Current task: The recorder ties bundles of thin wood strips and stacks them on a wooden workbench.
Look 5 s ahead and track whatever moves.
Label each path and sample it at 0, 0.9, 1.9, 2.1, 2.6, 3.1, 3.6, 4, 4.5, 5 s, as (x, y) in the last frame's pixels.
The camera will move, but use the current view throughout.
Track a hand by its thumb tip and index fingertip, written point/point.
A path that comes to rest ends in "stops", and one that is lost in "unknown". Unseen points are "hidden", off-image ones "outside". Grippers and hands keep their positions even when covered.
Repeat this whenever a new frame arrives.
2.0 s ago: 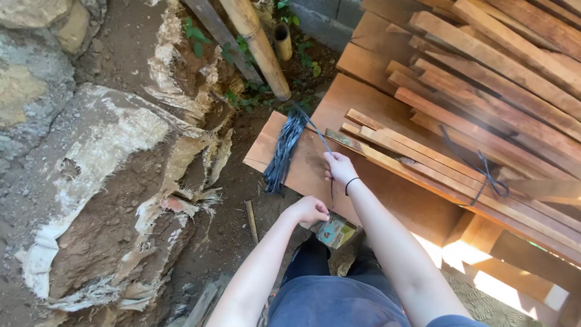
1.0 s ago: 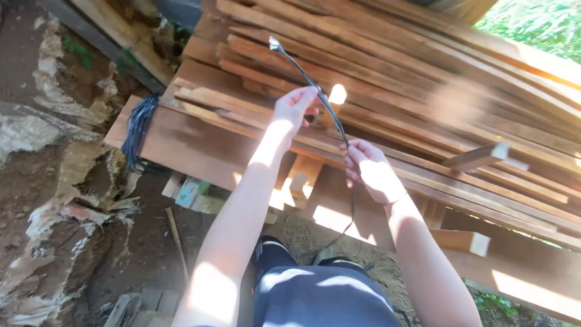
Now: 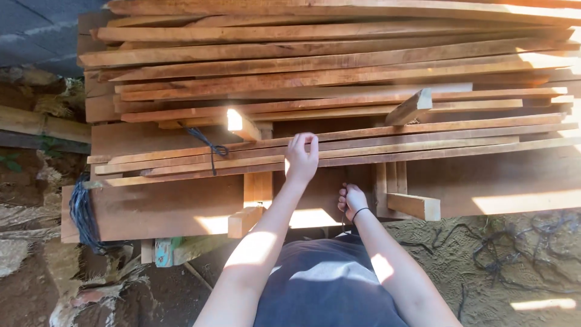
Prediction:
black plastic tie string: (345, 182) (347, 162) (354, 141) (355, 124) (353, 116) (346, 120) (345, 128) (345, 136) (343, 132) (349, 128)
left hand: (315, 138)/(316, 140) (349, 122)/(351, 128) (344, 121)/(344, 128) (341, 118)/(342, 124) (354, 119)/(356, 118) (347, 122)/(348, 129) (342, 132)/(342, 134) (344, 133)/(343, 133) (345, 122)/(345, 131) (345, 118)/(349, 126)
right hand: (350, 185)/(345, 183) (340, 175)/(333, 180) (360, 137)/(350, 125) (352, 129)/(352, 120) (348, 124)/(346, 125) (353, 123)/(348, 121) (351, 134)/(346, 122) (346, 144)/(345, 146) (343, 135)/(342, 135) (353, 123)/(348, 135)

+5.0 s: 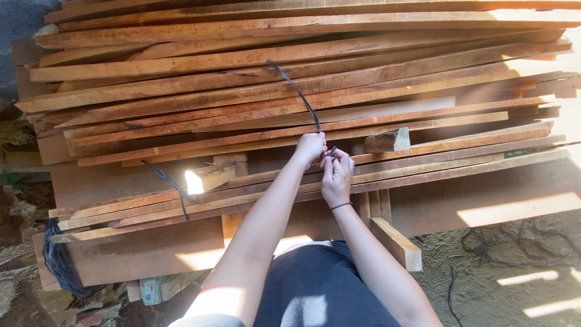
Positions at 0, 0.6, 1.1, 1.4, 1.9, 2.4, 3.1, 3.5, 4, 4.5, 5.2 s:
black plastic tie string: (325, 153) (321, 158) (319, 152) (324, 150) (326, 151) (325, 155) (327, 156) (328, 157) (326, 163) (325, 165) (319, 164)
left hand: (323, 134)/(328, 142) (311, 132)/(318, 140) (306, 135)/(313, 145) (312, 137)/(318, 147) (327, 145)/(340, 135) (314, 159)/(323, 152) (322, 161)/(326, 157) (323, 162)/(324, 159) (324, 162)/(325, 160) (320, 159)/(321, 158) (281, 150)/(281, 152)
right hand: (327, 158)/(322, 169) (324, 171)/(318, 178) (316, 155)/(322, 159) (329, 159)/(331, 150) (322, 159)/(321, 158) (323, 157)/(318, 160) (324, 158)/(320, 159) (327, 163)/(324, 156) (313, 170)/(325, 173) (326, 177)/(331, 180) (308, 146)/(309, 150)

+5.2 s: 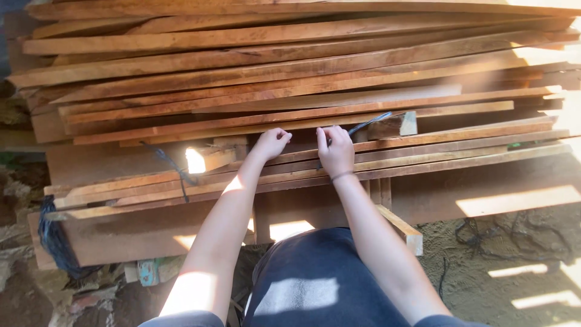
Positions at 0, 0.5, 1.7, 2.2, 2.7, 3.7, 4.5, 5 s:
black plastic tie string: (329, 150) (332, 178) (333, 210) hidden hidden (327, 197) (328, 209) (329, 216)
bundle of thin wood strips: (313, 169) (305, 178) (301, 213) (288, 194) (292, 183) (293, 190) (301, 208) (295, 215)
left hand: (288, 137)/(288, 139) (269, 159)/(269, 161) (256, 224)/(265, 227) (238, 197)/(249, 193) (262, 209)/(260, 199) (254, 196)/(258, 196) (267, 208)/(270, 212) (264, 216)/(268, 218)
right hand: (318, 131)/(319, 136) (307, 150)/(323, 156) (280, 200)/(307, 190) (289, 217)/(294, 170) (290, 200)/(295, 158) (276, 179)/(302, 169) (291, 203)/(303, 192) (272, 213)/(295, 197)

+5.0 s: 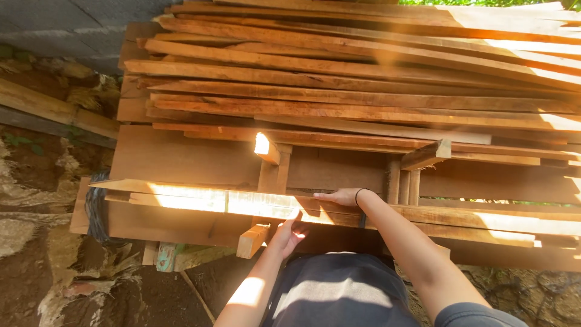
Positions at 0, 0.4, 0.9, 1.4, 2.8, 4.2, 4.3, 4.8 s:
black plastic tie string: (362, 220) (371, 196) (383, 163) (373, 164) (364, 175) outside outside outside
bundle of thin wood strips: (331, 211) (327, 202) (326, 181) (333, 180) (336, 183) (570, 248) outside outside
left hand: (298, 213)/(300, 217) (295, 200)/(298, 208) (296, 171)/(299, 176) (300, 161)/(299, 182) (256, 188)/(276, 181) (441, 197)/(435, 200) (466, 198)/(454, 201) outside/(555, 187)
right hand: (315, 198)/(332, 197) (319, 219)/(330, 183) (329, 201)/(336, 159) (325, 200)/(333, 159) (354, 153)/(377, 172) outside outside outside

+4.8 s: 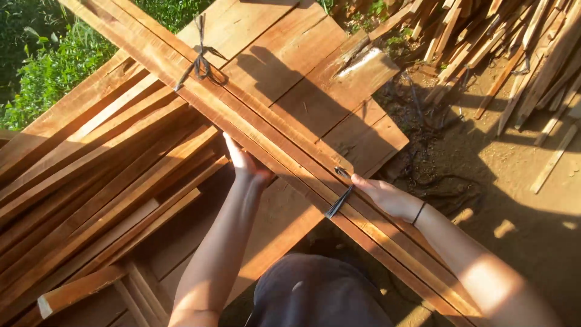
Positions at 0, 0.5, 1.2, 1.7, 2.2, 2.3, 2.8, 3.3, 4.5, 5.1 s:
black plastic tie string: (345, 193) (337, 106) (333, 72) (321, 78) (317, 87) (319, 88) (330, 85) (330, 85) hidden hidden
bundle of thin wood strips: (313, 177) (314, 89) (316, 58) (307, 66) (300, 75) (302, 77) (317, 84) (317, 84) hidden hidden
left hand: (222, 153)/(244, 158) (239, 51)/(256, 71) outside/(268, 25) (290, 42)/(274, 48) (282, 60)/(269, 60) (279, 56)/(264, 58) (253, 105)/(230, 81) (170, 194)/(129, 186) outside outside
right hand: (351, 177)/(348, 186) (351, 89)/(350, 111) (345, 64)/(343, 91) (320, 108)/(335, 70) (332, 118)/(325, 86) (319, 125)/(328, 91) (333, 85)/(340, 48) (247, 138)/(233, 99) (31, 270)/(36, 245) (56, 288)/(85, 275)

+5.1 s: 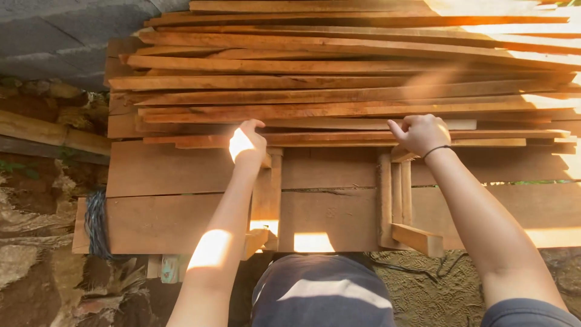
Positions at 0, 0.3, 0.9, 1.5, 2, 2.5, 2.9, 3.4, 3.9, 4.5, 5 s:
long reddish wood strip: (354, 136) (354, 136) (352, 139) (352, 113) (345, 152) (345, 161) (336, 168) (333, 171) (336, 178) (337, 186) (337, 192)
left hand: (252, 138)/(264, 130) (254, 139)/(266, 133) (315, 143)/(314, 132) (294, 120)/(296, 116) (319, 169)/(312, 150) (304, 174)/(306, 161) (306, 177)/(307, 168) (301, 183)/(303, 169) (313, 186)/(306, 173) (307, 195)/(302, 185) (313, 200)/(307, 188)
right hand: (389, 126)/(405, 136) (391, 126)/(404, 135) (350, 141)/(356, 130) (351, 119)/(363, 110) (351, 163)/(361, 142) (339, 169)/(345, 157) (335, 177)/(338, 169) (328, 165)/(340, 164) (332, 184)/(341, 172) (335, 195)/(344, 182) (332, 199)/(342, 184)

